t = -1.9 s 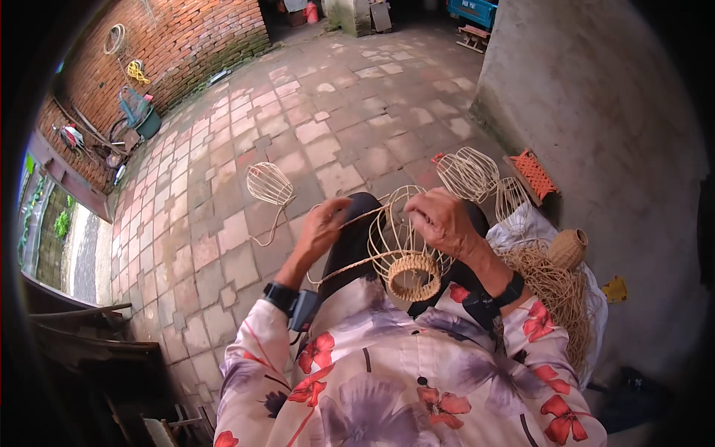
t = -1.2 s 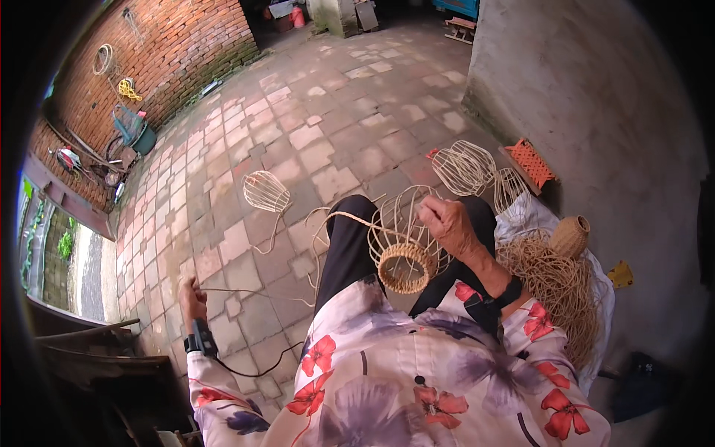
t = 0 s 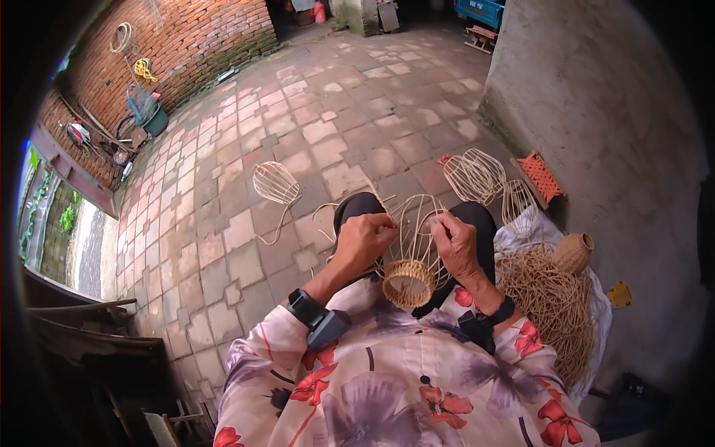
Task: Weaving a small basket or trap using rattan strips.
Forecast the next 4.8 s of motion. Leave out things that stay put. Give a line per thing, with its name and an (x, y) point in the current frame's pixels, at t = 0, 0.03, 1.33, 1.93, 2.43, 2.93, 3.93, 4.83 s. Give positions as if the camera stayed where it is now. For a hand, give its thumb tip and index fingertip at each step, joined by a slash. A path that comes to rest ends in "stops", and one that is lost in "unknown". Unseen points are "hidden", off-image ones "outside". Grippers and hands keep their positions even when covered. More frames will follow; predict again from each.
long rattan weaving strip: (385, 212) (386, 209) (379, 266) (372, 267) (311, 248) (374, 257) (373, 255) (334, 280)
left hand: (391, 229)/(392, 229) (393, 231)/(393, 229) (400, 228)/(396, 230) (394, 228)/(391, 221) (219, 235)/(215, 228) (372, 261)/(366, 259) (342, 257)/(341, 257) (291, 286)/(296, 289)
right hand: (431, 223)/(433, 226) (433, 223)/(435, 226) (434, 233)/(447, 244) (413, 230)/(419, 225) (413, 234)/(427, 237) (403, 230)/(421, 232) (403, 225)/(419, 229) (390, 212)/(400, 209)

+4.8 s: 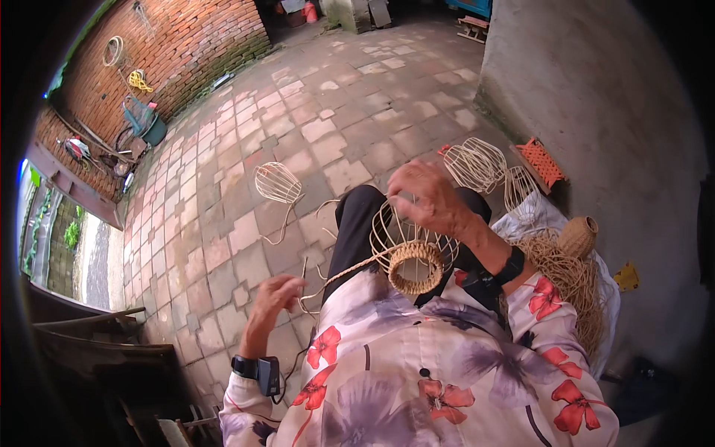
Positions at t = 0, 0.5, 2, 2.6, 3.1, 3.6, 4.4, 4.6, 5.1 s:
partly woven rattan basket with woven collar: (412, 246) (411, 251) (414, 237) (416, 236) (413, 232) (414, 230) (438, 239) (422, 245) (421, 256)
long rattan weaving strip: (341, 274) (357, 214) (370, 182) (370, 181) (371, 237) (338, 231) (307, 294) (319, 294) (312, 272)
left hand: (298, 282)/(304, 285) (376, 221)/(383, 224) (385, 201)/(390, 204) (400, 217)/(397, 213) (358, 251)/(353, 240) (314, 235)/(312, 216) (209, 294)/(204, 293) (269, 237)/(271, 228) (417, 238)/(417, 236)
right hand: (392, 200)/(401, 197) (393, 231)/(409, 229) (428, 205)/(442, 216) (439, 206)/(449, 214) (420, 210)/(436, 215) (429, 216)/(447, 220) (461, 197)/(471, 214) (434, 216)/(443, 224) (429, 235)/(446, 241)

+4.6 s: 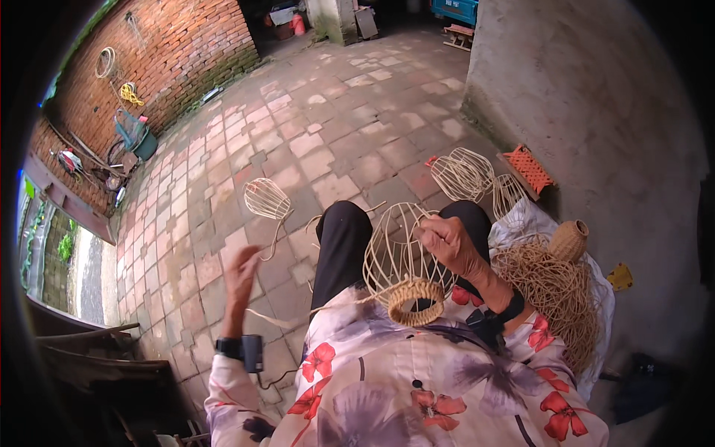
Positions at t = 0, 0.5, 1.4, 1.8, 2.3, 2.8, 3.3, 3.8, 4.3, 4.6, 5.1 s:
partly woven rattan basket with woven collar: (407, 263) (406, 273) (402, 269) (408, 277) (409, 279) (398, 271) (403, 267) (401, 269) (402, 271) (405, 267) (397, 268)
long rattan weaving strip: (307, 312) (298, 293) (280, 304) (296, 296) (301, 294) (314, 294) (326, 259) (344, 220) (349, 213) (349, 218) (344, 240)
left hand: (256, 256)/(258, 247) (401, 256)/(402, 253) (350, 291)/(346, 286) (398, 284)/(392, 278) (396, 290)/(389, 284) (360, 304)/(367, 313) (354, 259)/(359, 260) (383, 234)/(389, 237) (394, 237)/(392, 228) (376, 255)/(384, 242) (333, 261)/(337, 261)
right hand: (417, 234)/(427, 241) (413, 253)/(431, 258) (438, 207)/(430, 215) (398, 244)/(391, 249) (402, 246)/(395, 250) (403, 241)/(409, 243) (423, 242)/(435, 248) (420, 249)/(434, 256) (416, 251)/(433, 256) (416, 245)/(433, 251) (401, 242)/(411, 240)

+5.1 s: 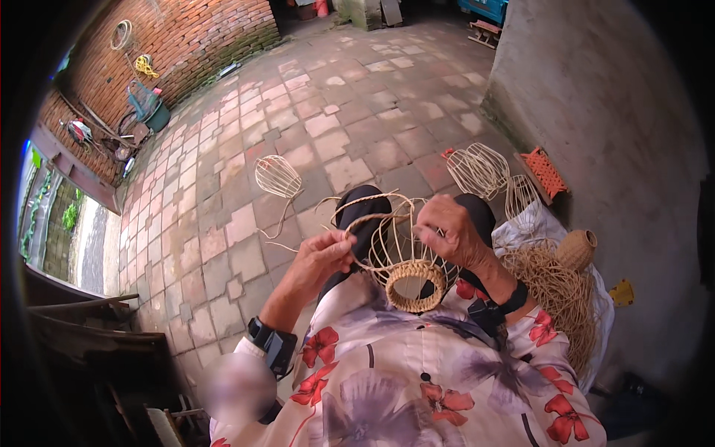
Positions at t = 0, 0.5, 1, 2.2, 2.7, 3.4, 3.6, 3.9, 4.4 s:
partly woven rattan basket with woven collar: (411, 256) (417, 250) (413, 250) (420, 243) (420, 247) (410, 244) (409, 244) (418, 242) (421, 243)
long rattan weaving strip: (360, 221) (359, 202) (310, 256) (330, 272) (361, 202) (380, 244) (379, 248) (400, 239) (410, 224)
left hand: (346, 242)/(351, 242) (400, 236)/(398, 226) (253, 286)/(252, 287) (250, 232)/(252, 235) (406, 219)/(406, 225) (364, 235)/(361, 228) (373, 236)/(369, 238) (392, 230)/(388, 232) (409, 235)/(404, 235)
right hand: (418, 230)/(429, 228) (433, 251)/(445, 255) (449, 220)/(448, 230) (446, 237)/(460, 244) (438, 261)/(447, 259) (420, 236)/(429, 235) (424, 238)/(432, 238) (443, 231)/(447, 234) (441, 236)/(446, 238)

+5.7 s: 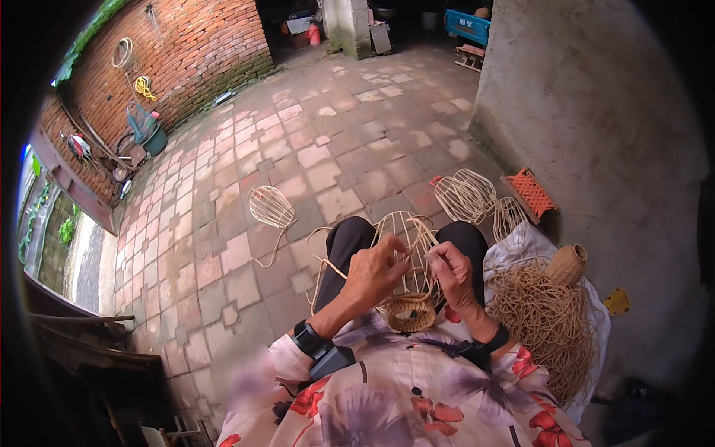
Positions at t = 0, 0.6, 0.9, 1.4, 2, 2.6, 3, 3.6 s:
partly woven rattan basket with woven collar: (410, 275) (406, 271) (405, 270) (407, 270) (404, 269) stops
long rattan weaving strip: (335, 268) (324, 281) (393, 279) (306, 276) (317, 273) (336, 280) (346, 277) (342, 276)
left hand: (401, 264)/(396, 255) (255, 254)/(251, 244) (377, 282)/(375, 276) (228, 276)/(227, 280) (384, 297)/(382, 289) (375, 306)/(376, 298) (366, 318)/(366, 309) (376, 321)/(391, 309)
right hand: (431, 256)/(431, 262) (430, 247)/(431, 254) (426, 247)/(427, 252) (427, 245)/(429, 250) (414, 262)/(417, 257) (394, 282)/(401, 277) (434, 233)/(434, 233) (405, 278)/(410, 260)

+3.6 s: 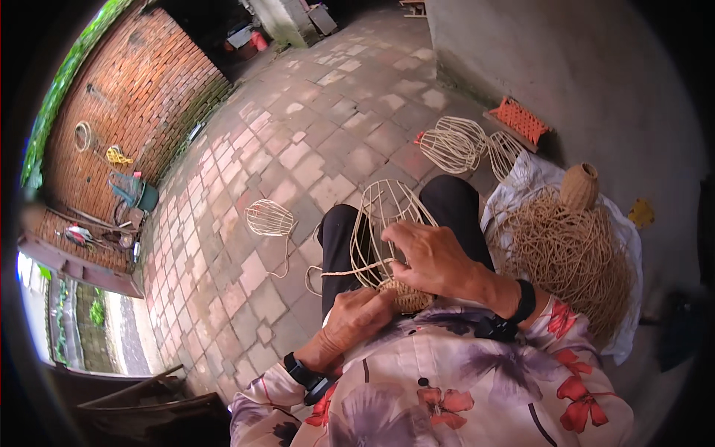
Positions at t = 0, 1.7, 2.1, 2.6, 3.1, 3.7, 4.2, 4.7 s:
partly woven rattan basket with woven collar: (391, 244) (395, 279) (393, 277) (400, 270) (433, 241) (447, 221) (404, 243) (411, 233)
long rattan weaving strip: (335, 273) (369, 269) (369, 269) (332, 267) (334, 235) (332, 227) (338, 224) (348, 204)
left hand: (382, 308)/(391, 293) (362, 239)/(379, 244) (367, 245)/(377, 249) (308, 244)/(321, 244) (313, 253)/(325, 256) (322, 252)/(333, 254) (327, 239)/(335, 242) (330, 221)/(346, 218)
right hand: (395, 258)/(391, 239) (425, 227)/(417, 251) (423, 233)/(419, 250) (442, 224)/(431, 232) (480, 196)/(467, 216) (501, 202)/(479, 201) (443, 193)/(441, 209) (462, 187)/(458, 206)

